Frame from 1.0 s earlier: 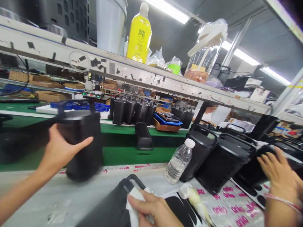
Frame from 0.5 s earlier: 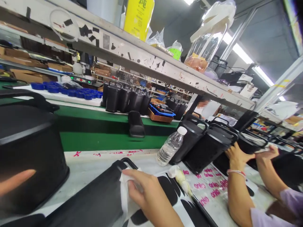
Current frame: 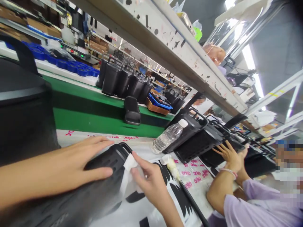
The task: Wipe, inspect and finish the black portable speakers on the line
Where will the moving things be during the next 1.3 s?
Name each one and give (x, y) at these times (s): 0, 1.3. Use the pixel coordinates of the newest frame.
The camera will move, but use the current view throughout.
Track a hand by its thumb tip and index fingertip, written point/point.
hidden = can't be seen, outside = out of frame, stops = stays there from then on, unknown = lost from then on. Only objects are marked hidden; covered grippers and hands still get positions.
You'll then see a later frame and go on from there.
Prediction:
white wiping cloth: (128, 172) (133, 168)

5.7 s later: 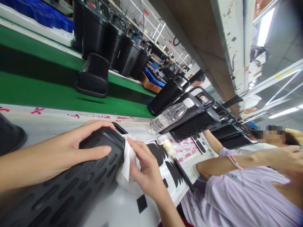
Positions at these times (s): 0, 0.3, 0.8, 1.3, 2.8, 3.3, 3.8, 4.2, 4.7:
black portable speaker with handle: (73, 184) (75, 181) (76, 181) (74, 181) (71, 184) (64, 185) (65, 186) (62, 185) (74, 179)
white wiping cloth: (126, 167) (128, 167) (126, 164) (136, 171) (136, 171) (136, 171) (136, 171) (131, 162) (130, 165)
clear plastic bottle with white cap: (169, 117) (169, 117) (169, 117) (169, 117) outside (206, 150) (158, 111) stops
left hand: (107, 146)/(111, 126) (105, 146)/(109, 127) (115, 143)/(112, 126) (118, 141)/(113, 126) (114, 140)/(109, 125) (111, 137)/(108, 125) (111, 138)/(108, 125) (107, 139)/(106, 124) (106, 136)/(107, 122)
right hand: (129, 161)/(127, 138) (127, 158)/(124, 140) (120, 147)/(126, 148) (158, 148)/(149, 137) (231, 113)/(225, 108) (205, 151)/(204, 129) (162, 107)/(172, 102) (98, 204)/(116, 186) (130, 178)/(133, 188)

